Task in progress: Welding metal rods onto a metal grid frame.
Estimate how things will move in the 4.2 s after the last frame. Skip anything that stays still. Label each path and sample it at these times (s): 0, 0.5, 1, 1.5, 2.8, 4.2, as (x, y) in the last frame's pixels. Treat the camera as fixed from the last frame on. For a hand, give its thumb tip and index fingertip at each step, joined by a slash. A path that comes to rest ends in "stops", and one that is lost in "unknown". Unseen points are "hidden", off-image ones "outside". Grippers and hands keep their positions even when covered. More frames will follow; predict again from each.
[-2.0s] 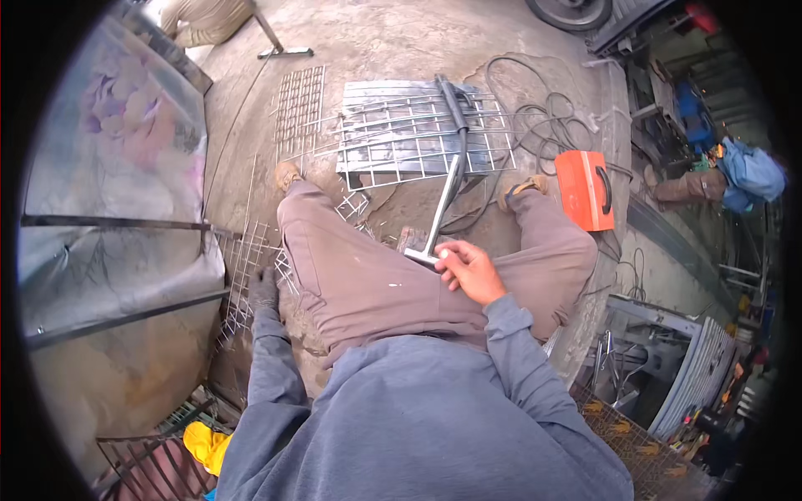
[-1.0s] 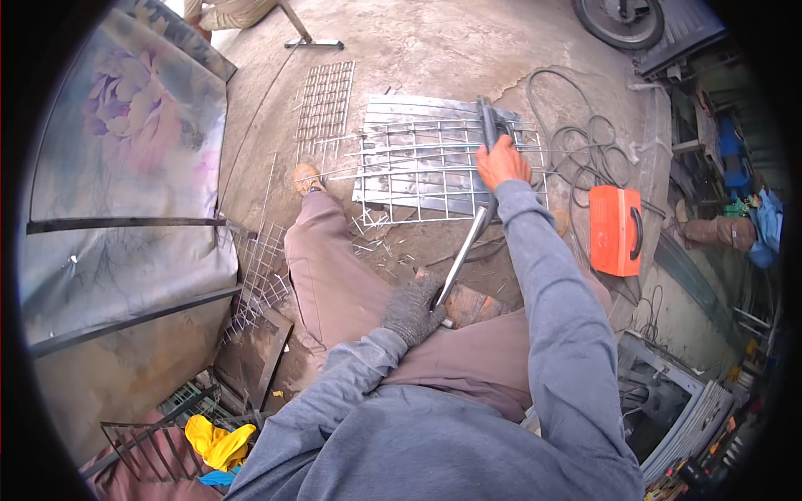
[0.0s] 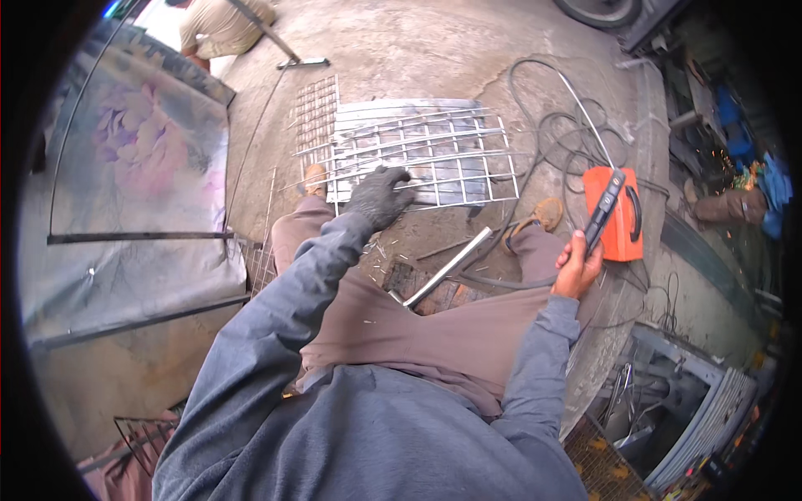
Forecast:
black electrode holder with welding rod: (601, 215) (596, 210) (590, 203) (594, 204) stops
thin metal rod: (401, 159) (403, 163) (408, 160) (419, 161) (415, 161) (413, 157)
left hand: (412, 193)/(403, 176) (428, 173)/(409, 146) (407, 166)/(396, 150) (397, 161)/(395, 157) (395, 166)/(394, 158) (399, 168)/(394, 161)

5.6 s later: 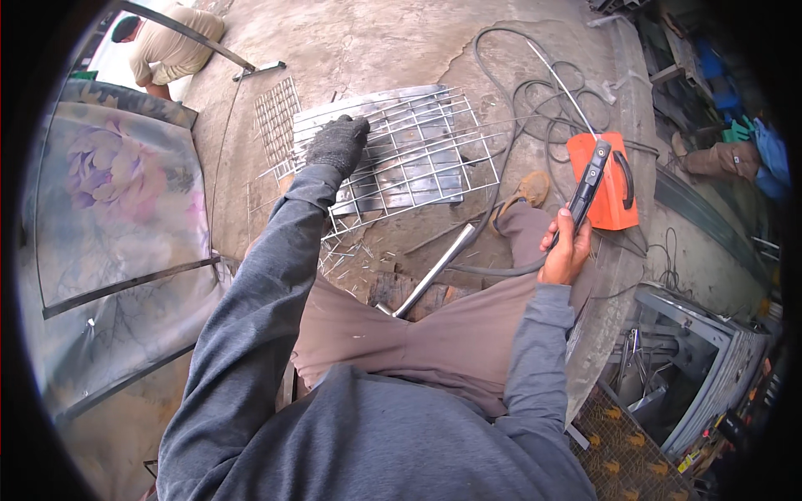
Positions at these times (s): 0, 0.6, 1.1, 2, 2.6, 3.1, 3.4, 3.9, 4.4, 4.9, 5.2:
thin metal rod: (382, 143) (380, 140) (387, 152) (394, 150) (396, 152) (397, 146) (399, 146) (392, 148) (370, 167) (383, 160) (376, 159)
left hand: (364, 135)/(363, 131) (369, 137)/(370, 133) (391, 149)/(385, 133) (408, 145)/(390, 122) (419, 145)/(399, 119) (424, 146)/(400, 121) (421, 146)/(401, 121) (384, 134)/(377, 123) (275, 182)/(270, 183) (294, 171)/(290, 177) (289, 168)/(284, 176)

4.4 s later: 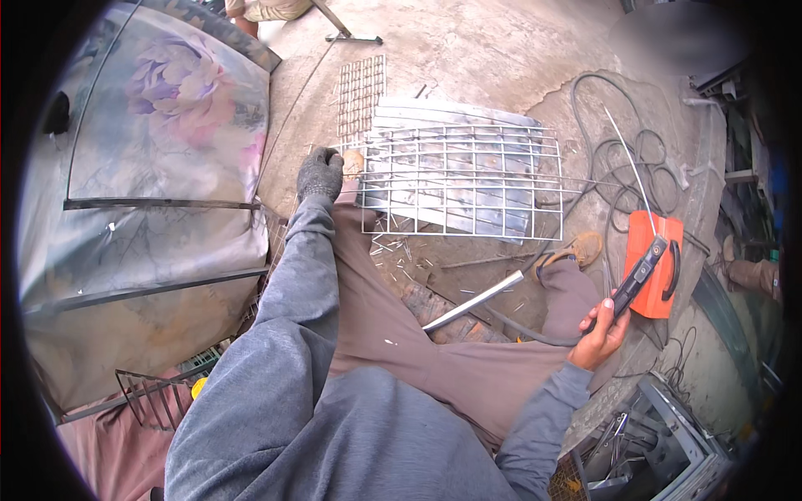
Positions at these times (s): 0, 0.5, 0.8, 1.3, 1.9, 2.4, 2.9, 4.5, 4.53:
thin metal rod: (441, 174) (455, 171) (449, 168) (463, 174) (462, 163) stops
left hand: (343, 157)/(337, 155) (364, 151)/(357, 155) (360, 147)/(352, 152) (365, 153)/(358, 154) (346, 150)/(344, 152) stops
right hand: (611, 301)/(615, 291) (611, 302)/(613, 293) (608, 295)/(609, 289) (610, 301)/(610, 298) (602, 294)/(600, 297) (602, 294)/(600, 296) (606, 294)/(604, 296) (599, 291)/(598, 293) (599, 291)/(598, 293)

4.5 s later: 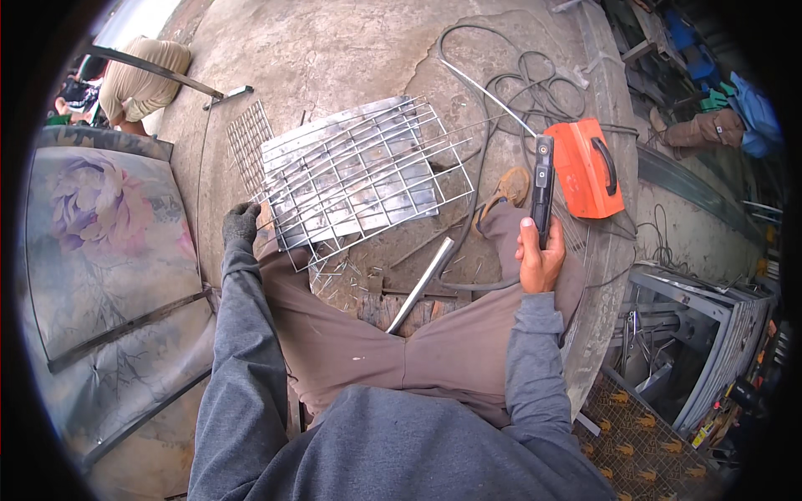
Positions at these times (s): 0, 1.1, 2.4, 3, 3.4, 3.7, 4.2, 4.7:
black electrode holder with welding rod: (541, 190) (539, 189) (541, 190) (541, 196) (547, 199) stops
left hand: (255, 206)/(251, 207) (256, 204)/(251, 205) (254, 201)/(245, 203) (403, 161)/(376, 132) stops
right hand: (527, 218)/(529, 221) (526, 217)/(528, 220) (526, 218)/(531, 216) (528, 224)/(531, 225) (533, 227)/(536, 226) (532, 232)/(535, 224) stops

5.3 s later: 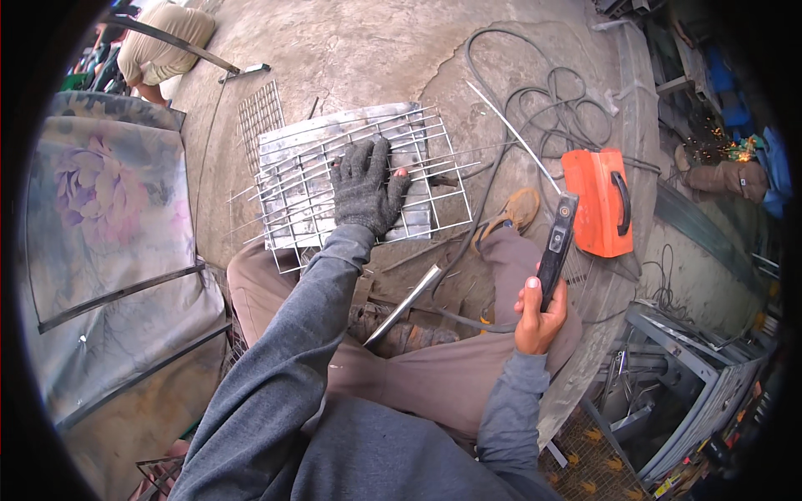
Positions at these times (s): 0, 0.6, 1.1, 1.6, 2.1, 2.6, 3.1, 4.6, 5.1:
black electrode holder with welding rod: (556, 250) (580, 314) (574, 308) (575, 305) (577, 308) (583, 318) (548, 281) (536, 269) (523, 266)
right hand: (532, 280)/(537, 268) (567, 327)/(561, 317) (557, 321)/(555, 314) (558, 319)/(555, 313) (560, 320)/(557, 314) (574, 324)/(565, 321) (537, 294)/(535, 306) (520, 287)/(519, 302) (513, 287)/(515, 292)

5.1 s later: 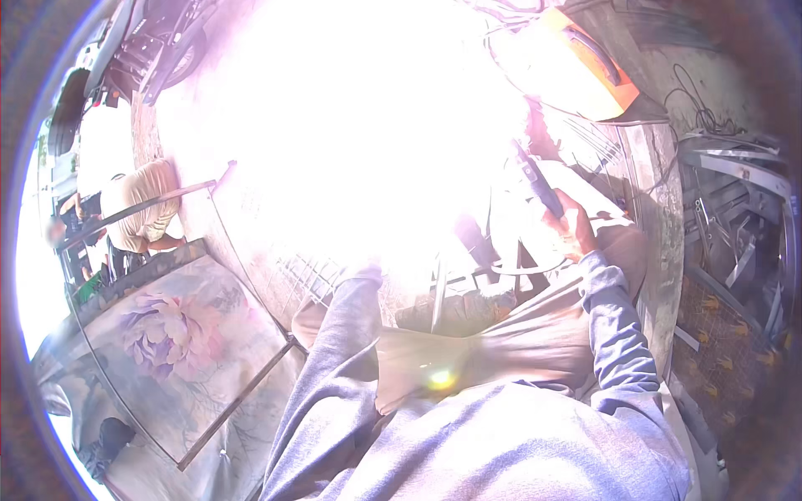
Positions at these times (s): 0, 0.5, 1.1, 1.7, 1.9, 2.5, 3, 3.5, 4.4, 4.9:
black electrode holder with welding rod: (539, 183) (533, 182) (605, 182) (552, 200) (550, 198) (541, 197) (533, 199) stops
right hand: (540, 209)/(549, 212) (536, 208)/(544, 213) (588, 195)/(591, 200) (543, 233)/(548, 222) (542, 231)/(547, 219) (533, 229)/(541, 214) (528, 230)/(538, 212) stops

